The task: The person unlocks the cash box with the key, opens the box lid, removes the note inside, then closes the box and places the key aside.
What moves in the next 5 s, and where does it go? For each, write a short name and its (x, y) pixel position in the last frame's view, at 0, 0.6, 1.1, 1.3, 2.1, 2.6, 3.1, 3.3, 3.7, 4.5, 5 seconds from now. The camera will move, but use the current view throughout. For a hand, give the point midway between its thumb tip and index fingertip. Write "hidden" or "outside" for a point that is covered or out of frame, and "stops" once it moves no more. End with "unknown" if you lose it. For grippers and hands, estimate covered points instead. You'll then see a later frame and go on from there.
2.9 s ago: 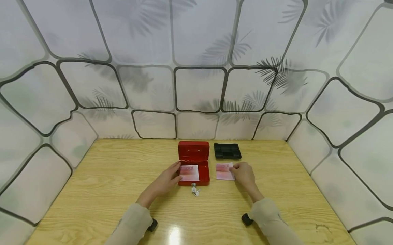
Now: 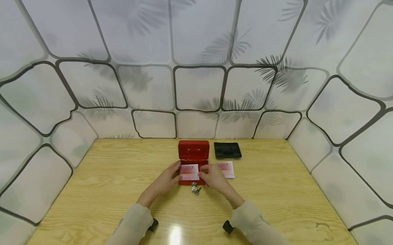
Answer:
folded pink 100 banknote: (190, 172) (189, 172) (189, 172) (189, 172) (188, 170) (189, 169) (193, 166) (193, 165) (192, 161) (233, 153) (265, 156)
right hand: (198, 171) (196, 174) (195, 174) (195, 174) (193, 171) (194, 173) (198, 169) (199, 167) (199, 165) (239, 158) (269, 160)

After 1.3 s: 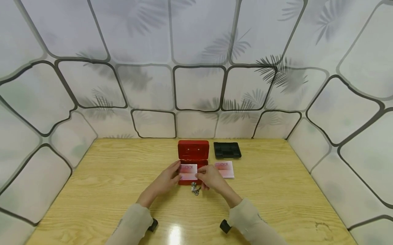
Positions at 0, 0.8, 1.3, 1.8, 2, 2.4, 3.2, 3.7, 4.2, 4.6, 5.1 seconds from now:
folded pink 100 banknote: (189, 172) (187, 170) (189, 169) (192, 166) (193, 165) (192, 161) (233, 153) (264, 156) (270, 161) (260, 165) (251, 169)
right hand: (195, 174) (193, 171) (194, 173) (198, 168) (199, 167) (199, 165) (239, 158) (269, 160) (276, 165) (266, 168) (257, 172)

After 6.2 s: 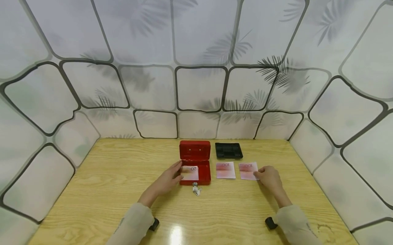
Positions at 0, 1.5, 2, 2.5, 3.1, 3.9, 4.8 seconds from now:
right hand: (256, 175) (239, 164) (214, 166) (201, 168) (199, 175) (196, 176) (196, 172)

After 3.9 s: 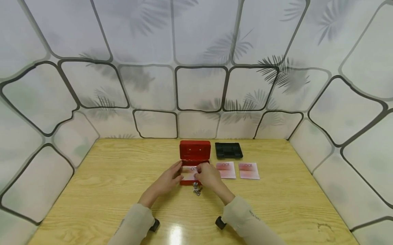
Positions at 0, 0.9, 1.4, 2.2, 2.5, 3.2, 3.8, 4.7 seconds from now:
folded brown-pink 20 banknote: (190, 173) (190, 173) (191, 168) (216, 155) (242, 156) (282, 163) (276, 169) (272, 172)
right hand: (196, 176) (196, 172) (198, 165) (225, 153) (250, 154) (290, 160) (282, 166) (278, 168)

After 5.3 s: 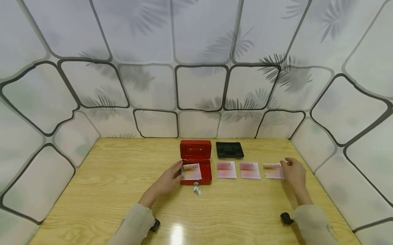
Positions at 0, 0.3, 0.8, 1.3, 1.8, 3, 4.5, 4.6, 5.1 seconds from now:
folded brown-pink 20 banknote: (192, 171) (192, 171) (192, 171) (192, 171) (191, 172) (191, 173) (192, 166) (193, 164) (205, 158)
right hand: (283, 160) (266, 155) (225, 161) (203, 166) (197, 172) (195, 170) (197, 164) (198, 162) (210, 155)

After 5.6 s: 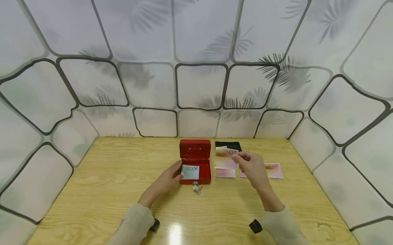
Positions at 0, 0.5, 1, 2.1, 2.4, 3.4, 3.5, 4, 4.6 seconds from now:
folded brown-pink 20 banknote: (226, 159) (255, 163) (253, 182) (228, 191) stops
right hand: (232, 156) (261, 163) (258, 179) (233, 187) (233, 187) (233, 178) (228, 174) (205, 169) (200, 169)

